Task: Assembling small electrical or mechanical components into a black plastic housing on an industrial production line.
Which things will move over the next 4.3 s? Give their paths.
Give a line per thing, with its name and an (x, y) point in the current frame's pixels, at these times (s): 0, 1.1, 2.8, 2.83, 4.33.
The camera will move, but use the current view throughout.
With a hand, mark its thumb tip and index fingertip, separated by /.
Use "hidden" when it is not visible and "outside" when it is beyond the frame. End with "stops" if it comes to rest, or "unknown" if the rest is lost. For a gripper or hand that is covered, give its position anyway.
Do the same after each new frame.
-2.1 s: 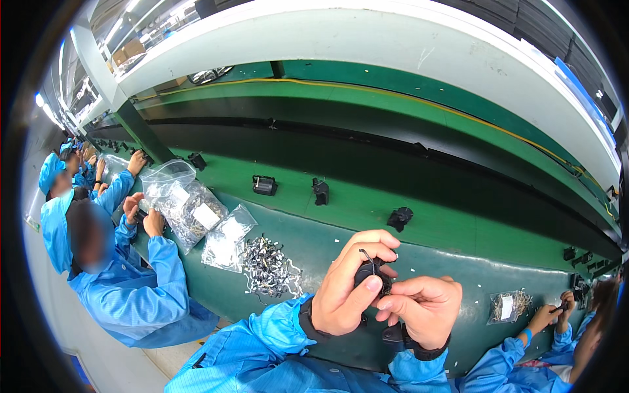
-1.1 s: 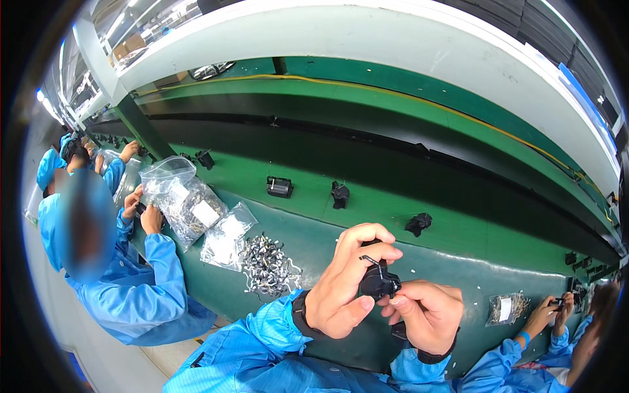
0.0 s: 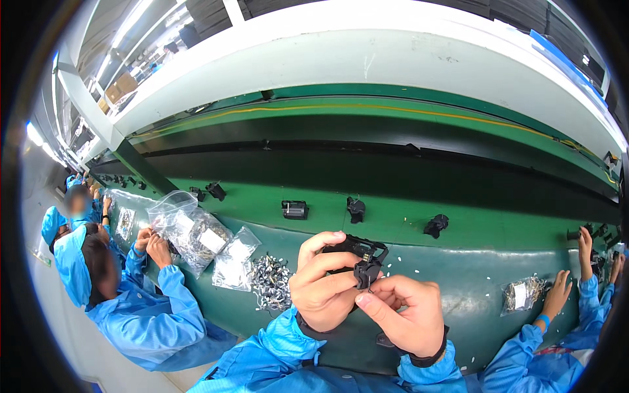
black plastic housing: (360, 257) (359, 261) (376, 273) (376, 272) (316, 210)
left hand: (373, 280)/(367, 275) (373, 281)/(363, 280) (376, 301)/(375, 289) (376, 299)/(375, 287) (421, 367)/(426, 352)
right hand: (360, 299)/(369, 295) (378, 330)/(405, 318) (356, 315)/(371, 318) (357, 313)/(373, 315) (337, 216)/(324, 189)

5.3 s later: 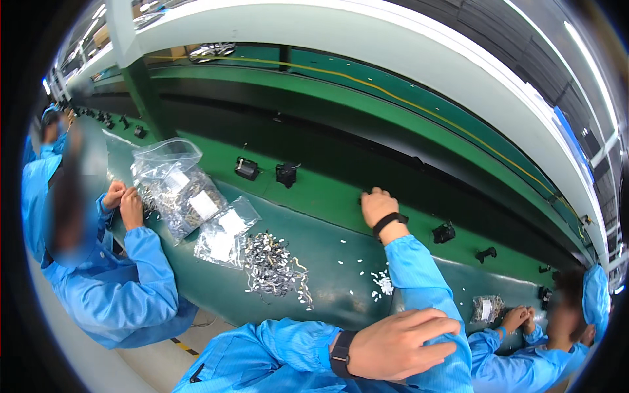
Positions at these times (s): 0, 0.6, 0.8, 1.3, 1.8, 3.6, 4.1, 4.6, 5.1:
small flex ribbon cable: hidden hidden hidden hidden hidden (408, 240) (410, 257) (409, 257) (396, 260)
left hand: (434, 361)/(450, 348) (425, 359)/(445, 346) (427, 362)/(444, 350) (432, 363)/(443, 351) (440, 353)/(443, 342) (406, 270)/(408, 257) (402, 264)/(404, 256) (399, 265)/(405, 257) (391, 260)/(394, 254)
right hand: (365, 203)/(365, 202) (338, 208)/(339, 200) (344, 210)/(345, 201) (319, 264)/(319, 254) (297, 267)/(293, 260) (406, 245)/(403, 229) (421, 257)/(430, 243) (410, 263)/(418, 255) (401, 269)/(399, 267)

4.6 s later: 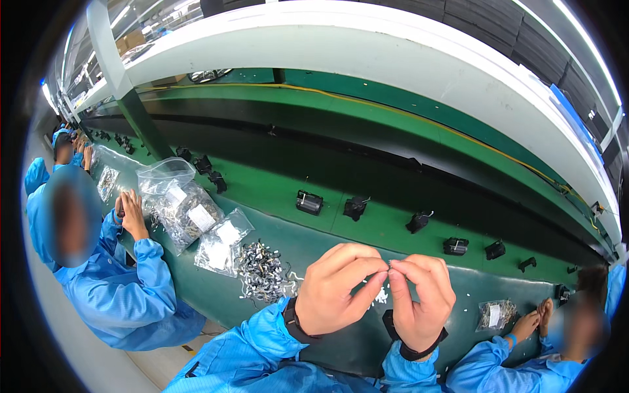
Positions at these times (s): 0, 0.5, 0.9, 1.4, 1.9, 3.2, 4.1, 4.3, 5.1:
black plastic housing: (310, 202) (310, 202) (310, 202) (310, 202) (333, 214) (352, 265) (357, 262) (365, 240) (364, 260)
small flex ribbon cable: (388, 265) (382, 269) (396, 264) (403, 260) hidden (392, 287) (393, 291) (427, 276) (385, 278)
left hand: (378, 274)/(383, 266) (368, 269)/(370, 263) (385, 261)/(390, 266) (394, 256)/(400, 259) (423, 326)/(418, 320) (358, 232)/(377, 249) (353, 222)/(386, 252) (343, 212)/(380, 216) (375, 252)/(385, 247)
right hand: (391, 272)/(398, 263) (393, 278)/(391, 277) (397, 267)/(397, 255) (404, 262)/(406, 256) (342, 227)/(350, 184) (394, 291)/(402, 287) (398, 295)/(404, 288) (430, 283)/(442, 276) (379, 282)/(388, 279)

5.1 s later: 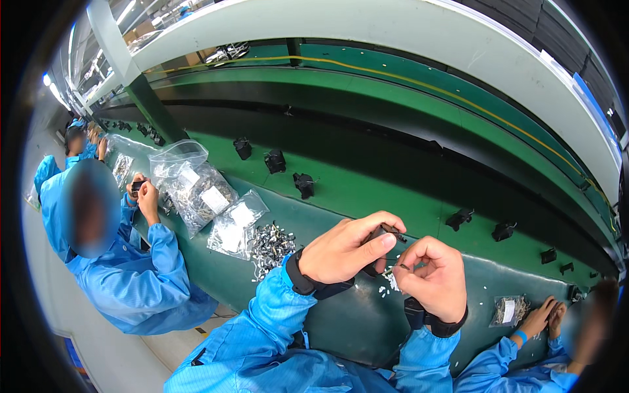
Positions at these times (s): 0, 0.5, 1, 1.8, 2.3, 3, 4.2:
black plastic housing: (379, 248) (375, 239) (371, 236) (381, 247) (399, 235) (399, 249) (391, 241)
small flex ribbon cable: (402, 266) (390, 261) (385, 259) (393, 256) (400, 254) (392, 253) (403, 258)
left hand: (392, 238)/(403, 232) (378, 215)/(394, 217) (373, 210)/(395, 207) (384, 218)/(403, 223) (401, 271)/(399, 185) (397, 269)/(413, 216) (393, 266)/(405, 208)
right hand: (395, 271)/(405, 268) (391, 264)/(400, 260) (390, 268)/(390, 257) (386, 280)/(382, 263) (415, 265)/(405, 251) (401, 279)/(403, 264) (398, 275)/(400, 260)

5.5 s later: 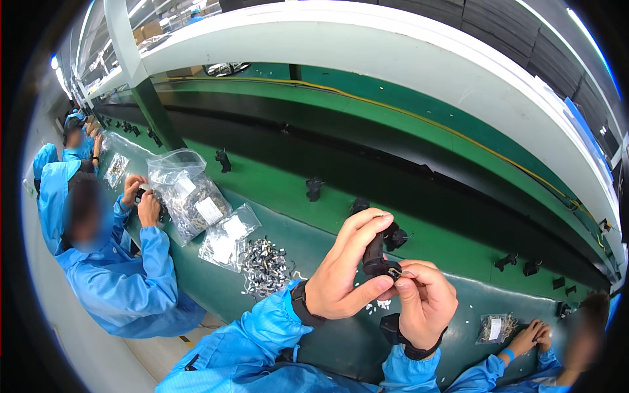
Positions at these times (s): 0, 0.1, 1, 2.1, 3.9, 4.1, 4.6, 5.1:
black plastic housing: (377, 255) (379, 258) (379, 255) (371, 247) (381, 237) (378, 236) (385, 228) (385, 229)
small flex ribbon cable: (394, 273) (396, 275) (401, 265) (381, 278) hidden hidden (387, 254) (393, 253)
left hand: (391, 280)/(388, 217) (392, 287)/(389, 217) (397, 293)/(386, 217) (367, 264)/(377, 261) (368, 249)/(379, 252) (365, 248)/(376, 247) (373, 256)/(384, 250) (373, 256)/(385, 251)
right hand: (397, 277)/(397, 272) (402, 278)/(402, 272) (396, 278)/(404, 274) (382, 298)/(382, 286) (388, 271)/(386, 269) (383, 272)/(379, 270) (393, 264)/(390, 259) (395, 259)/(399, 253)

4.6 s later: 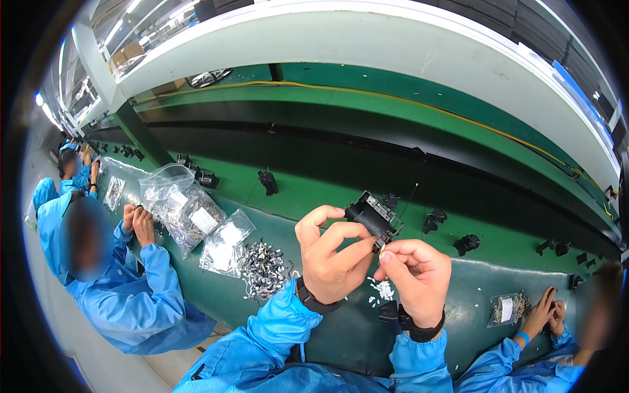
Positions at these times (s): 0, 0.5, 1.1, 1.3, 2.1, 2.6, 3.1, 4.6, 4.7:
black plastic housing: (374, 219) (373, 219) (381, 233) (381, 238) (385, 258) (364, 260) (361, 262) (370, 259) (370, 259)
left hand: (365, 249)/(374, 242) (365, 249)/(376, 243) (375, 265)/(381, 250) (373, 267)/(379, 253) (375, 280)/(373, 266) (368, 267)/(370, 260) (360, 276)/(366, 266) (361, 279)/(370, 277) (362, 279)/(370, 278)
right hand: (385, 256)/(381, 251) (387, 251)/(390, 244) (395, 253)/(396, 242) (394, 255)/(393, 242) (392, 271)/(406, 250) (366, 280)/(381, 265) (361, 284)/(376, 270) (370, 293)/(380, 279) (371, 292)/(381, 278)

